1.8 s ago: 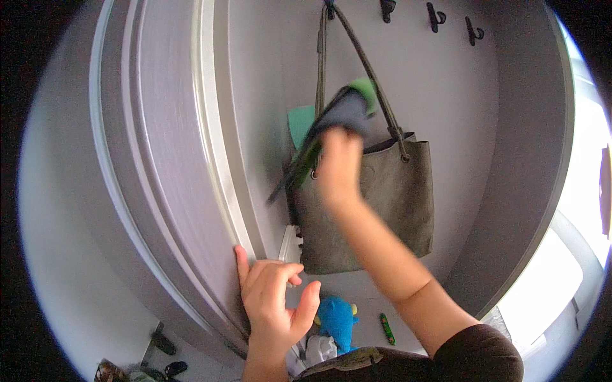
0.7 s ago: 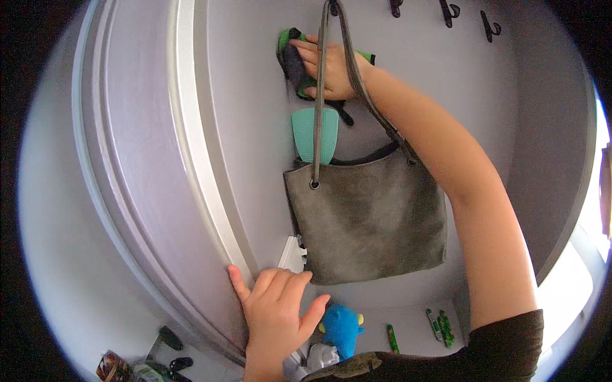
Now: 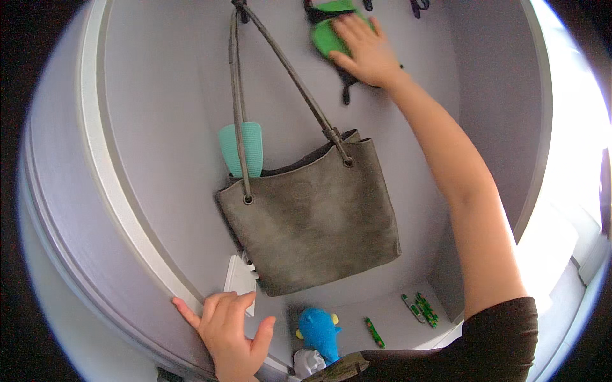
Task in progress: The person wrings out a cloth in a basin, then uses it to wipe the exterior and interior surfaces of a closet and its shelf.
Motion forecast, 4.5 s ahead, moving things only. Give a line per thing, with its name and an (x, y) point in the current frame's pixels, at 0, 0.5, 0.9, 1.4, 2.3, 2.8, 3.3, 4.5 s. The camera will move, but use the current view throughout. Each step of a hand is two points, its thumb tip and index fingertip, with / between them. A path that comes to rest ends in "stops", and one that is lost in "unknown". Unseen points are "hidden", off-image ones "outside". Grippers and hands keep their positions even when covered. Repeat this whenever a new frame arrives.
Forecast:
green and dark grey cloth: (332, 32) (440, 39) (436, 82) (339, 111) (400, 188) (442, 115) (460, 70) (502, 105)
left hand: (273, 316)/(254, 298) (276, 318)/(256, 298) (276, 317)/(256, 297) (281, 311)/(255, 291) (280, 311)/(252, 292) (269, 301)/(246, 283) (267, 298)/(243, 277) (267, 339)/(251, 302)
right hand: (332, 54)/(337, 19) (426, 45)/(441, 41) (420, 88)/(435, 84) (342, 141)/(343, 126) (387, 204)/(403, 185) (427, 128)/(439, 117) (467, 73)/(466, 47) (516, 105)/(517, 74)

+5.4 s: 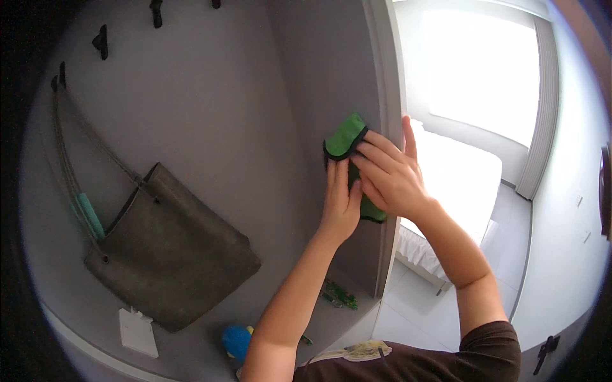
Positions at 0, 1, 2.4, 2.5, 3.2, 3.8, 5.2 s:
green and dark grey cloth: (348, 148) (379, 161) (334, 236) (331, 231) (292, 243) (280, 205) (109, 220)
grey leather tote bag: (170, 252) (170, 252) (170, 252) (170, 252) (170, 252) (133, 334) (125, 363)
left hand: (360, 182)/(348, 150) (397, 189)/(380, 140) (309, 228)/(320, 214) (305, 225)/(317, 208) (242, 268)/(252, 264) (213, 372)/(200, 348) outside
right hand: (368, 175)/(362, 160) (414, 171)/(388, 140) (397, 235)/(401, 217) (390, 244)/(393, 228) (296, 241)/(297, 220) (274, 213)/(273, 193) (123, 260)/(102, 243)

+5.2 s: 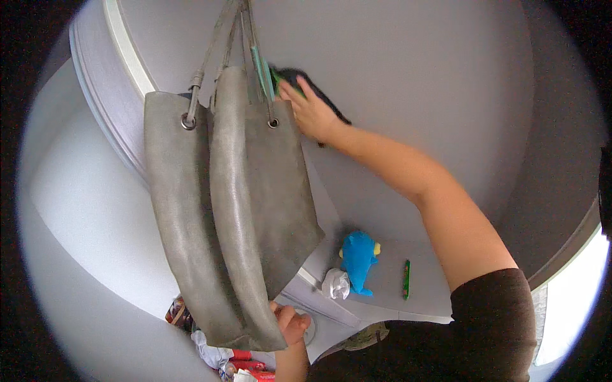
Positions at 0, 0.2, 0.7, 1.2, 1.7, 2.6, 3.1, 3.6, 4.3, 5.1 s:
green and dark grey cloth: (298, 84) (332, 164) (381, 132) (484, 186) (472, 202) (386, 265) (305, 224) (316, 202) (243, 191) (265, 168)
grey leather tote bag: (229, 210) (240, 208) (299, 197) (363, 153) (350, 140) stops
left hand: (244, 308)/(247, 288) (254, 312)/(257, 305) (320, 294)/(334, 289) (390, 252)/(414, 240) (311, 216)/(291, 199) (251, 253)/(246, 236) (248, 258)/(246, 246) (255, 255)/(253, 243) stops
right hand: (298, 122)/(282, 101) (337, 189)/(320, 176) (381, 164)/(374, 147) (469, 180)/(492, 168) (467, 193)/(493, 187) (405, 237)/(407, 236) (304, 225)/(308, 197) (314, 187)/(320, 172) (242, 185)/(247, 158) (243, 118)/(251, 127)

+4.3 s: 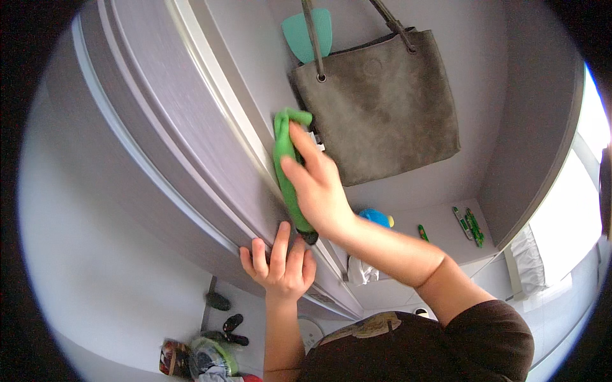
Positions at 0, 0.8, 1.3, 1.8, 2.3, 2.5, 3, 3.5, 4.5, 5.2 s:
green and dark grey cloth: (289, 167) (299, 144) (229, 97) (236, 52) (306, 208) (312, 211) (250, 105) outside outside (275, 155)
left hand: (309, 250)/(299, 236) (311, 248)/(300, 236) (308, 249)/(303, 236) (308, 248)/(304, 236) (310, 246)/(305, 235) (309, 247)/(304, 235) (307, 245)/(303, 234) (284, 189)/(275, 169) (291, 190)/(283, 171) (298, 238)/(283, 198)
right hand: (291, 158)/(290, 128) (281, 83)/(273, 101) (216, 153)/(234, 83) outside (311, 220)/(306, 201) (316, 227)/(310, 211) (265, 125)/(243, 92) unknown

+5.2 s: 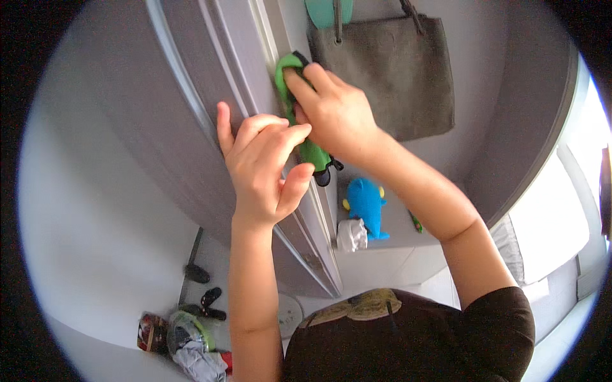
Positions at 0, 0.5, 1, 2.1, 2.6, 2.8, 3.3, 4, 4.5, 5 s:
green and dark grey cloth: (295, 100) (325, 205) (342, 224) (320, 183) (324, 199) (324, 217) (459, 190) (490, 177) (471, 224) (464, 214)
bunch of green pens: (417, 223) (417, 223) (417, 223) (417, 223) (417, 223) (417, 223) (417, 223) (417, 223) (524, 165) (501, 175)
left hand: (325, 164)/(306, 133) (334, 203)/(313, 178) (338, 213)/(318, 191) (331, 215)/(312, 199) (327, 204)/(311, 194) (332, 202)/(321, 194) (425, 208)/(422, 201) (432, 221)/(418, 205) (460, 217)/(451, 192) (438, 222)/(439, 196)
right hand: (304, 109)/(291, 76) (326, 220)/(321, 207) (343, 223)/(348, 202) (324, 155)/(323, 148) (328, 187)/(330, 184) (339, 193)/(334, 191) (465, 179)/(462, 174) (488, 205)/(489, 191) (467, 246)/(467, 231) (458, 233)/(460, 217)

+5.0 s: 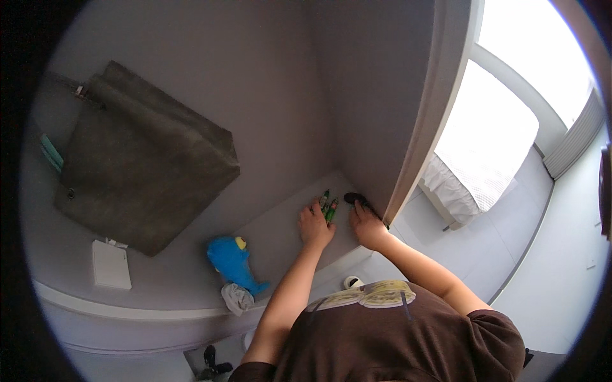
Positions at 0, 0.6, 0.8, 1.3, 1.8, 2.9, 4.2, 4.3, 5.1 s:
green and dark grey cloth: (357, 202) (320, 119) (314, 97) (305, 157) (264, 204) (293, 207) (347, 223) (347, 224) (341, 160)
bunch of green pens: (327, 209) (291, 232) (275, 224) (255, 244) (258, 242) (260, 240) (234, 263) (235, 263) (249, 258)
left hand: (329, 225)/(314, 198) (304, 246)/(284, 224) (295, 251)/(277, 224) (278, 276)/(257, 247) (274, 277)/(254, 248) (272, 276)/(258, 241) (276, 270)/(281, 235) (275, 270)/(280, 235) (274, 271)/(273, 236)
right hand: (358, 226)/(353, 208) (321, 141)/(319, 114) (296, 129)/(313, 98) (271, 175)/(295, 154) (274, 214)/(267, 208) (284, 230)/(288, 209) (338, 235)/(354, 219) (340, 236)/(354, 224) (346, 179)/(345, 164)

